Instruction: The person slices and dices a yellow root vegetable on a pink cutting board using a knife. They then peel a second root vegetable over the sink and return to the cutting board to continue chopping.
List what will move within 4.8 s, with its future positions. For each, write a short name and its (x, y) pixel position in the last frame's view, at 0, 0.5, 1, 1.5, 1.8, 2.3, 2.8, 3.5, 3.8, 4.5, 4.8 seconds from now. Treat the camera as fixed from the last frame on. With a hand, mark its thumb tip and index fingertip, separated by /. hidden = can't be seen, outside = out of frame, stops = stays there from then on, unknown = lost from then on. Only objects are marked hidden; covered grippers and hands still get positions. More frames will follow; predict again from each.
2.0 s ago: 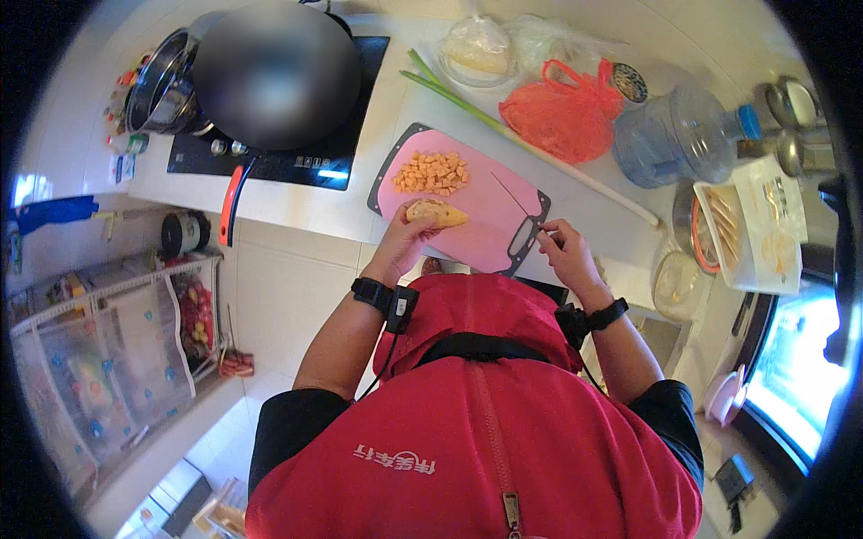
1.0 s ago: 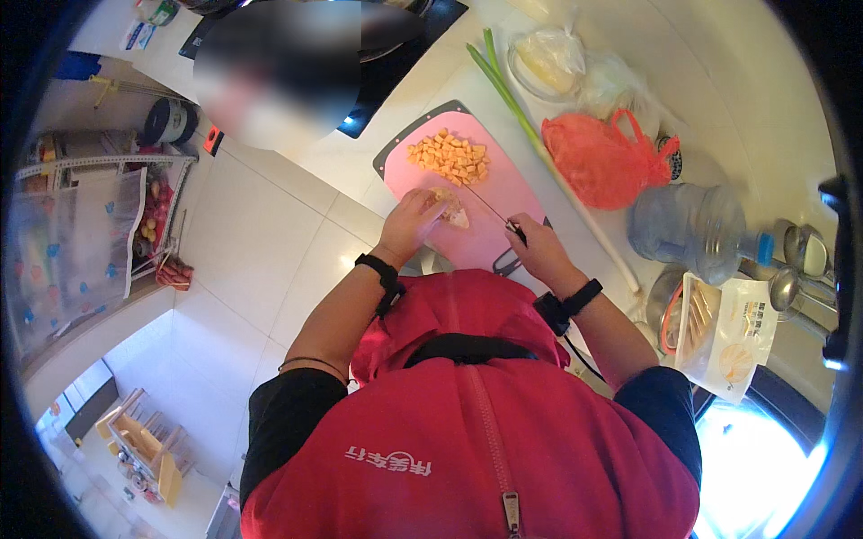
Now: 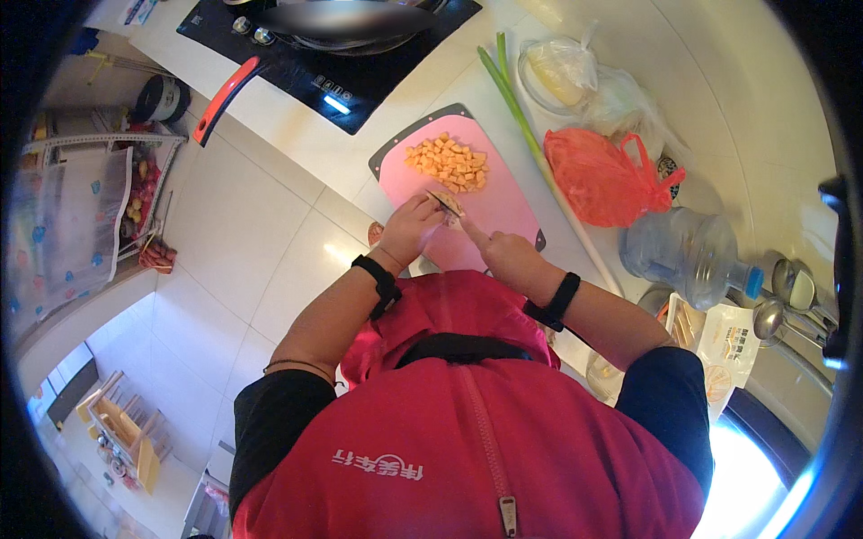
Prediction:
small black-handled knife: (458, 216) (469, 216) (528, 214) (544, 211) stops
steel cleaver: (663, 411) (663, 411) (663, 411) (663, 411) (663, 411) (672, 397) (600, 431) (546, 451) (544, 442) (531, 461) (529, 459)
yellow root vegetable chunk: (446, 210) (450, 213) (459, 212) (455, 211) (455, 198) (430, 180) (442, 175) (459, 220) (453, 255) (482, 272) (474, 276)
left hand: (435, 225)/(444, 216) (444, 229)/(447, 214) (446, 217)/(466, 205) (445, 220)/(460, 202) (443, 202)/(457, 186) (413, 193)/(438, 169) (427, 184)/(450, 163) (449, 231)/(466, 210) (445, 266)/(462, 246) (467, 279)/(492, 264) (461, 282)/(485, 268)
right hand: (488, 253)/(466, 216) (487, 241)/(473, 210) (530, 237)/(530, 215) (553, 313)/(564, 304) (605, 399)/(612, 400) (647, 393)/(656, 395) (572, 414)/(574, 419) (522, 459)/(526, 460) (521, 441)/(523, 440) (486, 458)/(501, 459) (494, 450)/(496, 447)

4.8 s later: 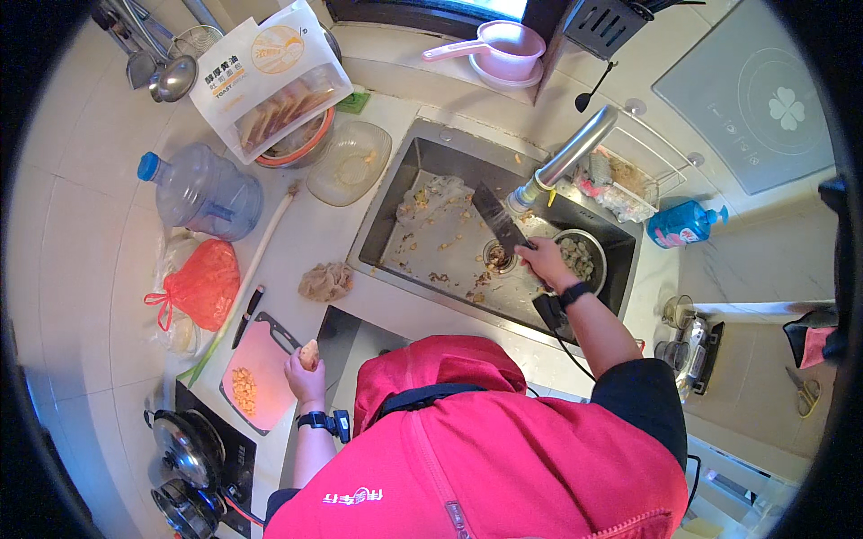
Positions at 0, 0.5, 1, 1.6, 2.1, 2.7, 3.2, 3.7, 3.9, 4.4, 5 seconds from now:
steel cleaver: (496, 217) (523, 226) (479, 213) (504, 199) (499, 214) (277, 312) (230, 380) (232, 388) (237, 391) (242, 410) (242, 418)
yellow root vegetable chunk: (309, 354) (309, 358) (310, 356) (313, 353) (324, 374) (276, 390) (272, 389) stops
left hand: (318, 363)/(299, 349) (319, 366)/(300, 354) (321, 364)/(302, 351) (323, 363)/(303, 349) (331, 381)/(312, 373) (288, 393)/(272, 392) (288, 392)/(269, 388) (281, 391)/(268, 389) stops
right hand: (520, 249)/(520, 243) (549, 250)/(541, 260) (521, 254)/(517, 239) (540, 218)/(546, 217) (541, 228)/(548, 226) (343, 289)/(355, 290) (260, 337)/(262, 331) (255, 344)/(256, 339) (258, 347)/(257, 339) (256, 361)/(252, 358) (256, 368)/(253, 368)

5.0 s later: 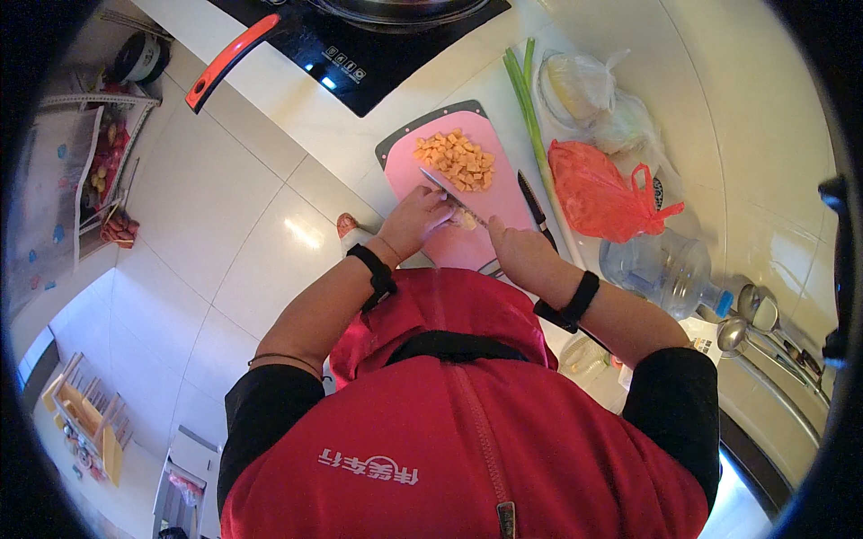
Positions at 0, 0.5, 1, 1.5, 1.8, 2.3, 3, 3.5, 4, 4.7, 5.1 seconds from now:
steel cleaver: (454, 197) (457, 196) (458, 177) (540, 209) (542, 219) (539, 228) (469, 226) (464, 229) (454, 212) (480, 208) (482, 239)
yellow root vegetable chunk: (458, 216) (457, 212) (456, 221) (414, 167) stops
yellow root vegetable slice: hidden hidden hidden (479, 200) (479, 200) (456, 222) (454, 218) (451, 216) (450, 217) (456, 223) (463, 224)
left hand: (443, 222)/(449, 213) (442, 223)/(450, 216) (440, 219)/(453, 208) (402, 177)/(405, 155) (452, 200)/(461, 191) (449, 219)/(451, 217) (440, 231)/(451, 221) (434, 234)/(448, 225) (430, 232)/(443, 224) (436, 220)/(454, 209) (457, 235)/(461, 222)
right hand: (501, 245)/(501, 233) (496, 233)/(493, 220) (491, 222)/(495, 212) (538, 258)/(546, 249) (541, 264)/(550, 259) (538, 273)/(547, 266) (499, 270)/(500, 259) (489, 267)/(490, 254) (480, 256)/(483, 249) (494, 256)/(500, 248) (492, 292)/(496, 281)

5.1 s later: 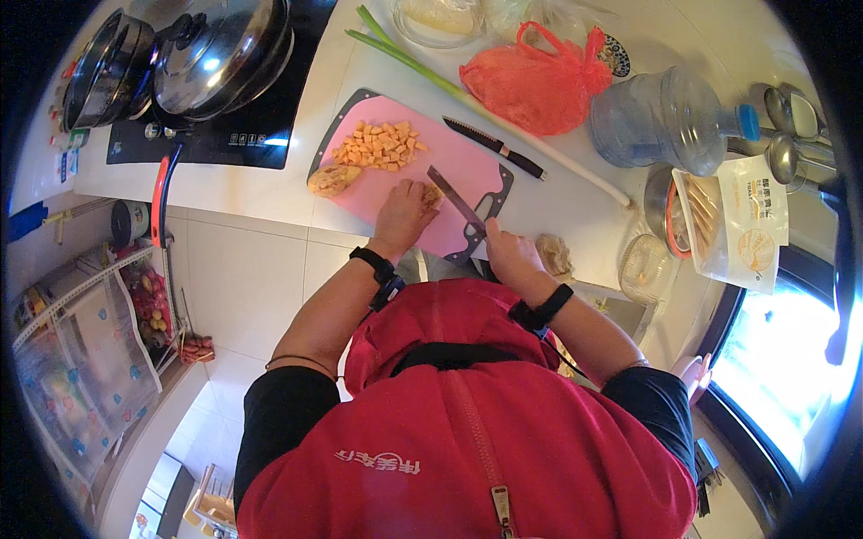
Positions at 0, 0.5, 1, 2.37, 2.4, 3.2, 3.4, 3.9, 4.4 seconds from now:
steel cleaver: (456, 199) (447, 188) (445, 190) (428, 195) (430, 194) (491, 173) (494, 185) (441, 188) (444, 185)
yellow root vegetable chunk: (333, 179) (333, 179) (333, 179) (333, 179) (333, 179) (333, 179) (333, 179) (343, 180) (403, 207)
yellow root vegetable slice: (431, 195) (435, 194) (438, 189) (438, 187) (440, 187) (448, 182) (449, 154) (440, 152) (440, 152)
left hand: (431, 209)/(429, 194) (425, 214)/(437, 199) (428, 212)/(434, 200) (420, 218)/(426, 207) (419, 218)/(425, 208) (437, 201)/(447, 191) (430, 166)/(436, 149) (347, 193)/(336, 163) (396, 218)/(404, 190)
right hand: (494, 244)/(493, 231) (486, 228)/(484, 217) (479, 233)/(480, 218) (465, 236)/(464, 223) (466, 233)/(466, 220) (504, 218)/(513, 206) (509, 229)/(518, 215) (484, 218)/(484, 210) (480, 222)/(482, 210)

